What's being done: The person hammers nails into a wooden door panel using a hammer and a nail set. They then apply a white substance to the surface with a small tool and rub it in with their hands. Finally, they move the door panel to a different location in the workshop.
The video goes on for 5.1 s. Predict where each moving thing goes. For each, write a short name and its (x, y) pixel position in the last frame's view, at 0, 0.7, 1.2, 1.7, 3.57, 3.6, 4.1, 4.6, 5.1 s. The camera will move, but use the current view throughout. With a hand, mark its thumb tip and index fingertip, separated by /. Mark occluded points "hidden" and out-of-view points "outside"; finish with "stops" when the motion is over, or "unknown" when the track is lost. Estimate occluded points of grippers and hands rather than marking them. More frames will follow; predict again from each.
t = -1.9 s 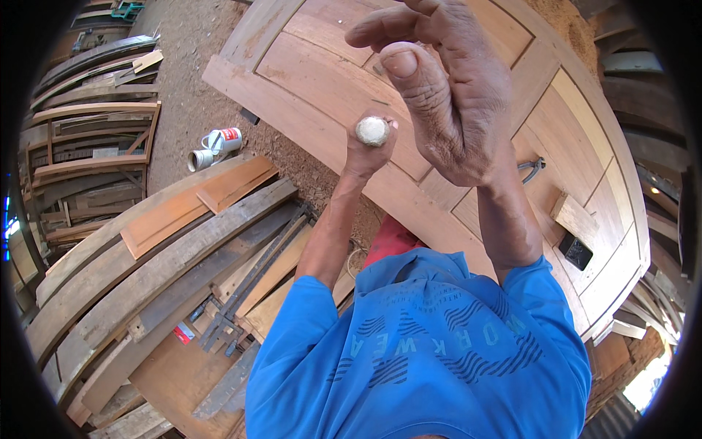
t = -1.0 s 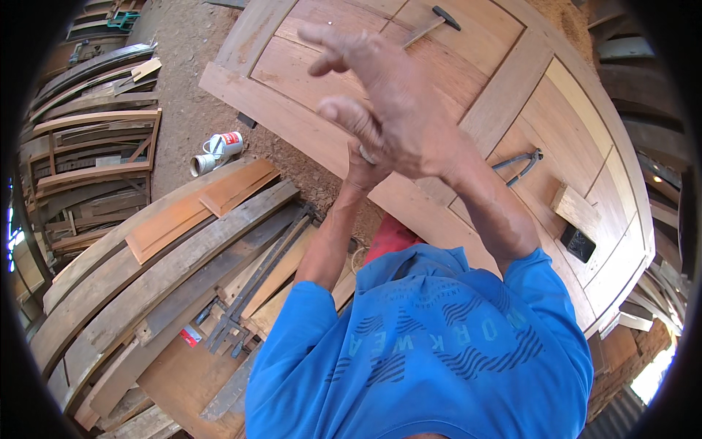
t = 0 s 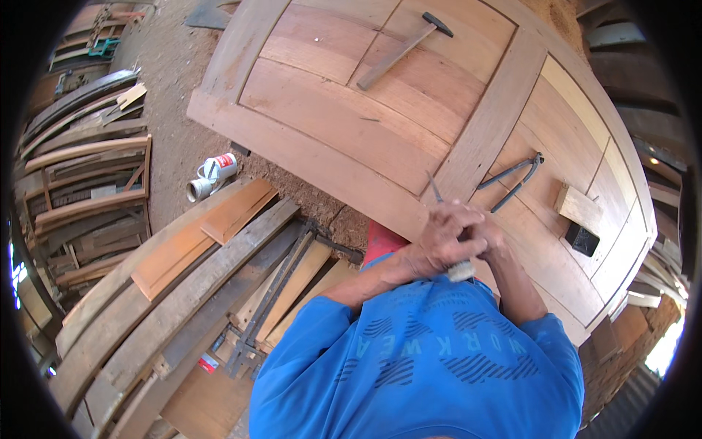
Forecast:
chisel with dark handle and pale butt: (454, 244) (407, 217) (400, 214) (395, 207) (399, 207) (400, 207) (396, 203) (396, 184) (442, 186)
left hand: (474, 246)/(482, 231) (410, 210)/(418, 221) (402, 208)/(412, 219) (396, 203)/(411, 213) (403, 208)/(415, 220) (403, 207)/(416, 220) (398, 200)/(410, 213) (388, 192)/(399, 202) (365, 195)/(374, 181)
right hand: (450, 212)/(443, 207) (415, 248)/(416, 205) (406, 230)/(407, 201) (397, 219)/(400, 197) (406, 215)/(404, 192) (407, 216)/(405, 192) (397, 205)/(396, 194) (399, 205)/(408, 186) (445, 220)/(446, 194)

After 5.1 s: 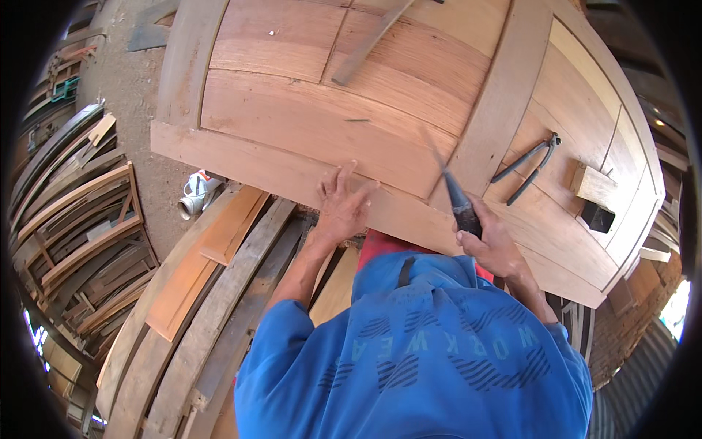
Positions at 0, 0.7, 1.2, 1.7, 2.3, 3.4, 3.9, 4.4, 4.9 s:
chisel with dark handle and pale butt: (454, 191) (434, 212) (433, 207) (458, 175) (385, 224) (359, 181) (364, 170) (350, 174) (355, 182)
hammer with wooden handle: (378, 35) (378, 35) (378, 35) (378, 35) (378, 35) (584, 138) (611, 214) (606, 219) (570, 197)
left hand: (365, 203)/(373, 186) (326, 195)/(303, 200) (326, 198)/(303, 202) (337, 198)/(306, 198) (381, 231)/(384, 195) (382, 164)/(365, 157) (389, 142)/(372, 145) (373, 147)/(358, 149) (376, 154)/(364, 154)
right hand: (463, 233)/(459, 198) (458, 232)/(440, 205) (461, 224)/(438, 199) (481, 209)/(465, 171) (388, 53)/(386, 30) (541, 173)/(557, 116) (572, 238)/(599, 175) (565, 240)/(594, 183) (531, 221)/(557, 183)

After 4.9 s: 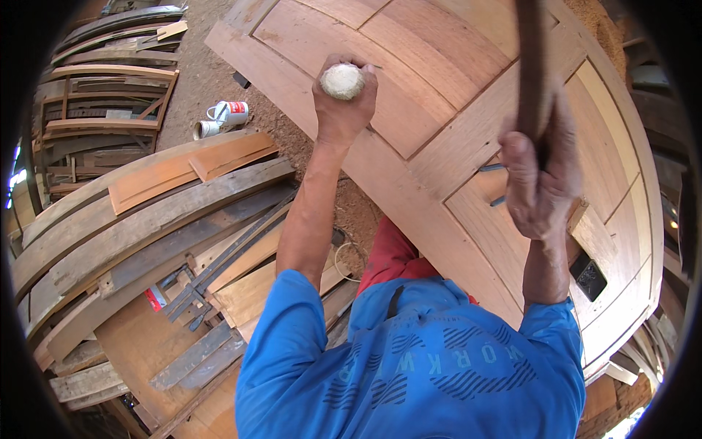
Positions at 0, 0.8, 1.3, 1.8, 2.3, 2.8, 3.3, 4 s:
chisel with dark handle and pale butt: (343, 85) (357, 95) (340, 84) (339, 77) (353, 96) (353, 79) (358, 94) (343, 82)
hammer with wooden handle: (533, 60) (439, 99) (474, 87) (481, 75) (405, 90) (475, 63) (440, 73) (475, 64)
left hand: (371, 67)/(361, 64) (387, 87)/(375, 71) (372, 71)/(364, 64) (371, 68)/(361, 61) (380, 90)/(372, 76) (380, 68)/(374, 61) (387, 83)/(375, 71) (370, 70)/(366, 61)
right hand: (504, 134)/(527, 72) (459, 156)/(450, 90) (478, 153)/(485, 84) (478, 145)/(488, 79) (443, 148)/(429, 82) (476, 130)/(484, 65) (455, 136)/(452, 72) (475, 139)/(488, 67)

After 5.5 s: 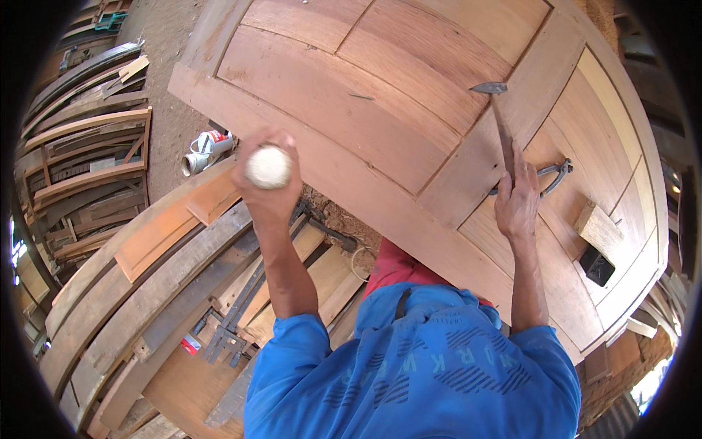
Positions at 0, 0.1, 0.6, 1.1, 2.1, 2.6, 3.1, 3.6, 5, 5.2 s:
chisel with dark handle and pale butt: (269, 168) (295, 172) (325, 193) (320, 205) (332, 205) (320, 185) (315, 180) (335, 156) (472, 218) (492, 229)
hammer with wooden handle: (503, 134) (493, 134) (498, 144) (498, 144) (495, 126) (494, 131) (499, 138) (500, 135) (525, 200) (541, 213)
left hand: (288, 140)/(269, 124) (310, 160)/(291, 130) (329, 190)/(308, 143) (333, 196)/(308, 151) (346, 208)/(366, 168) (355, 192)/(364, 164) (345, 179)/(345, 155) (344, 169)/(348, 147) (363, 109)/(369, 99) (366, 103)/(366, 97)
right hand: (508, 174)/(518, 143) (500, 175)/(506, 144) (385, 180)/(378, 166) (412, 199)/(418, 198) (489, 165)/(505, 141) (495, 167)/(507, 145) (497, 179)/(506, 158) (495, 178)/(509, 163) (483, 208)/(500, 205) (513, 210)/(526, 217)

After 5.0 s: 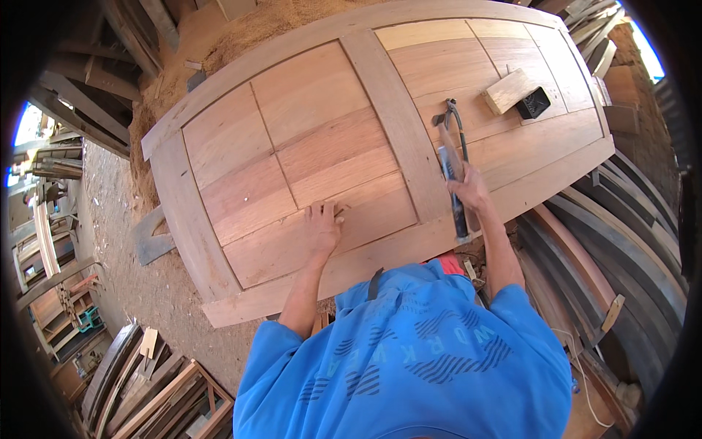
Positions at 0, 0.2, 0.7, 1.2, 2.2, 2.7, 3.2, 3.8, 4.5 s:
chisel with dark handle and pale butt: (453, 193) (469, 182) (461, 174) (454, 192) hidden hidden hidden hidden hidden
hammer with wooden handle: (453, 159) (470, 146) (467, 141) (477, 128) (477, 128) (477, 128) (477, 128) (464, 144) (512, 131)
dark metal pincers: (458, 130) (458, 130) (458, 130) (458, 130) (458, 130) (458, 130) (458, 130) (447, 122) (492, 105)
black plastic tray of nails: (533, 104) (533, 104) (533, 104) (533, 104) (532, 117) (479, 145) (438, 168) stops
left hand: (343, 218)/(339, 210) (340, 214)/(336, 211) (367, 200)/(364, 196) (375, 185)/(372, 182) (371, 187)/(367, 185) (372, 178)/(368, 177) (424, 185)/(411, 176) (372, 198)/(349, 178) (369, 200)/(348, 179)
right hand: (450, 182)/(455, 168) (465, 159)/(474, 150) (458, 156)/(469, 151) (510, 132)/(520, 129) (533, 124)/(532, 123) (480, 146)/(480, 139) (443, 164)/(444, 160) (438, 131)/(450, 121) (499, 106)/(503, 108)

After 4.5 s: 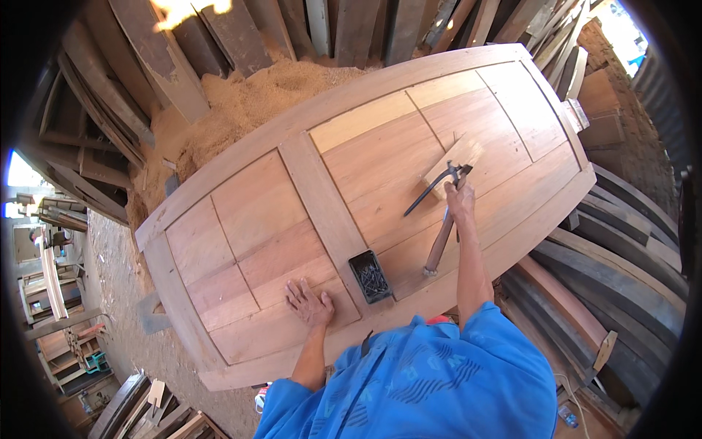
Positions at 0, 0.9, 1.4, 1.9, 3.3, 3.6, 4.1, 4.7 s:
hammer with wooden handle: (448, 222) (464, 234) (479, 336) (459, 362) (524, 354) (555, 341) (576, 308) (598, 281)
dark metal pincers: (432, 189) (470, 221) (489, 315) hidden hidden hidden hidden hidden
small grooved wooden block: (454, 162) (466, 193) (484, 289) (457, 326) (509, 329) (541, 313) (538, 280) (556, 254)
black plastic tray of nails: (370, 277) (370, 277) (370, 277) (366, 266) (469, 241) (494, 245) (487, 238) (487, 238)
left hand: (323, 294)/(301, 279) (323, 292)/(301, 278) (322, 283)/(301, 269) (363, 266)/(338, 249) (461, 246)/(457, 239) (503, 230)/(501, 210) (537, 263)/(533, 274) (552, 246)/(547, 261)
right hand: (446, 183)/(453, 181) (459, 199)/(471, 193) (480, 298)/(491, 279) (452, 337)/(464, 317) (504, 337)/(499, 326) (536, 321)/(528, 312) (546, 287)/(539, 284) (565, 278)/(568, 277)

